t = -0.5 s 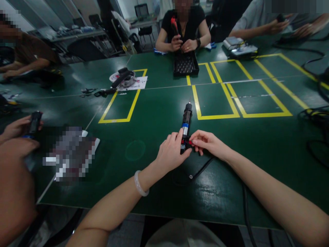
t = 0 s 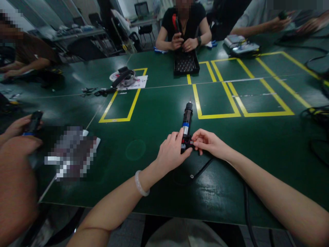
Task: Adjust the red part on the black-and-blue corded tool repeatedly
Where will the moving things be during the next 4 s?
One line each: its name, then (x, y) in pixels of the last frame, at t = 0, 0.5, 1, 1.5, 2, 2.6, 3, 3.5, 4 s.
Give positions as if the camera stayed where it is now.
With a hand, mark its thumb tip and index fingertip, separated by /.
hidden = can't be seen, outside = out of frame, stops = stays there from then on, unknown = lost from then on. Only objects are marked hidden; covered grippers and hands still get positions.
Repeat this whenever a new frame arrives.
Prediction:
black-and-blue corded electric screwdriver: (186, 128) (187, 128) (187, 127) (188, 127) (186, 127) (137, 116) (111, 107) (108, 105) (120, 108)
left hand: (190, 149)/(184, 129) (190, 149)/(185, 130) (191, 149)/(185, 129) (195, 146)/(187, 128) (189, 146)/(184, 128) (142, 126)/(135, 117) (117, 115)/(108, 113) (113, 110)/(105, 115) (122, 114)/(118, 116)
right hand: (192, 144)/(194, 140) (193, 143)/(194, 141) (192, 144)/(195, 144) (192, 143)/(196, 143) (201, 133)/(201, 135) stops

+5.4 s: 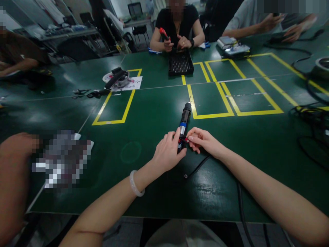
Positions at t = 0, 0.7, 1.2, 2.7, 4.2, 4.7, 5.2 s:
black-and-blue corded electric screwdriver: (184, 127) (181, 124) (182, 124) (182, 122) (101, 108) (102, 110) (142, 122)
left hand: (185, 148)/(181, 129) (184, 144)/(178, 125) (184, 144)/(179, 125) (186, 140)/(180, 124) (107, 116)/(96, 113) (108, 115)/(101, 117) (145, 132)/(140, 125)
right hand: (187, 137)/(189, 138) (186, 141)/(188, 135) (187, 140)/(189, 138) (195, 134)/(191, 131) (196, 131)/(193, 131) (196, 131)/(192, 132) (193, 131)/(191, 135)

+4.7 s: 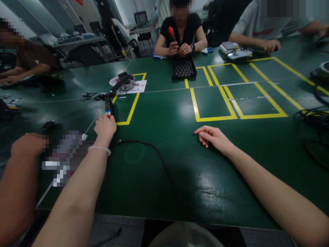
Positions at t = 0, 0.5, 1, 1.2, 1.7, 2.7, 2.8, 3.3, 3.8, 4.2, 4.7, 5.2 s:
black-and-blue corded electric screwdriver: (108, 112) (146, 124) (185, 129) (185, 128) (184, 129) (185, 128) (184, 128) (185, 128) (180, 128) (145, 121) (111, 113) (109, 112)
left hand: (113, 117)/(107, 119) (149, 134)/(144, 127) (187, 145)/(183, 130) (187, 149)/(184, 132) (185, 149)/(183, 131) (185, 149)/(182, 132) (186, 149)/(182, 132) (189, 147)/(183, 131) (183, 146)/(178, 130) (149, 133)/(143, 122) (117, 120)/(109, 117) (115, 117)/(105, 118)
right hand: (199, 133)/(195, 134) (196, 133)/(194, 137) (189, 145)/(185, 142) (189, 142)/(191, 143) (190, 140)/(191, 140) (188, 146)/(189, 144) (188, 145)/(190, 143) (188, 144)/(190, 144) (201, 132)/(200, 134) (200, 132)/(199, 135) stops

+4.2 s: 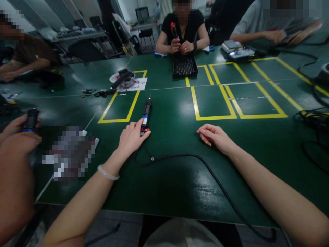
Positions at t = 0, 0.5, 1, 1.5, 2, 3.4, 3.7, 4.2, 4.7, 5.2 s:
black-and-blue corded electric screwdriver: (145, 119) (111, 110) (109, 108) (128, 114) (169, 125) (177, 128) (177, 129) (178, 128) (177, 127) (157, 122)
left hand: (149, 130)/(143, 119) (117, 117)/(108, 114) (115, 114)/(105, 115) (132, 122)/(127, 123) (175, 139)/(168, 128) (183, 148)/(176, 130) (183, 149)/(177, 130) (185, 148)/(177, 130) (185, 144)/(177, 128) (163, 136)/(158, 122)
right hand: (199, 130)/(198, 133) (199, 130)/(198, 133) (197, 131)/(197, 134) (196, 132)/(196, 135) (189, 143)/(183, 137) (184, 144)/(185, 140) (183, 144)/(185, 140) (182, 144)/(185, 142) (187, 143)/(182, 140) (198, 132)/(193, 132)

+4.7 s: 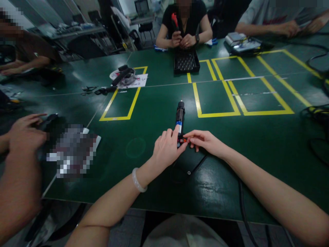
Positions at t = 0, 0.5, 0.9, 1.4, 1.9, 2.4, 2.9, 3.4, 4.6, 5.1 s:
black-and-blue corded electric screwdriver: (179, 125) (158, 120) (124, 109) (113, 105) (118, 107) (159, 120) (189, 126) stops
left hand: (186, 142)/(178, 126) (164, 134)/(159, 119) (130, 117)/(123, 111) (120, 110)/(111, 112) (122, 112)/(117, 114) (162, 132)/(155, 124) (190, 145)/(186, 127) (187, 146)/(185, 127) (193, 147)/(186, 128) (191, 144)/(186, 128)
right hand: (189, 141)/(184, 138) (200, 130)/(195, 129) (199, 130)/(195, 131) (199, 130)/(195, 131) (198, 131)/(194, 132) (199, 130)/(195, 130) (189, 138)/(190, 139) (191, 137)/(192, 139) (189, 144)/(195, 142) (193, 136)/(195, 140)

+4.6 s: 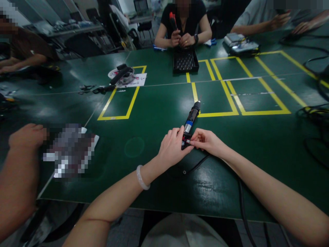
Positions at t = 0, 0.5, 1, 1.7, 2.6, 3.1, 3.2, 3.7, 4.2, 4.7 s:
black-and-blue corded electric screwdriver: (189, 125) (189, 125) (157, 117) (112, 105) (117, 107) (161, 122) (169, 124) (182, 127) stops
left hand: (192, 146)/(184, 128) (190, 143)/(184, 127) (160, 131)/(154, 118) (118, 113)/(108, 109) (119, 114)/(114, 116) (164, 136)/(157, 126) (172, 139)/(166, 127) (186, 149)/(180, 130) stops
right hand: (188, 144)/(194, 142) (192, 136)/(194, 140) (198, 129)/(198, 133) (198, 130)/(197, 133) (196, 131)/(196, 134) (192, 135)/(191, 138) (189, 139)/(185, 137) (185, 140)/(189, 141) (184, 143)/(186, 139) (188, 146)/(189, 146)

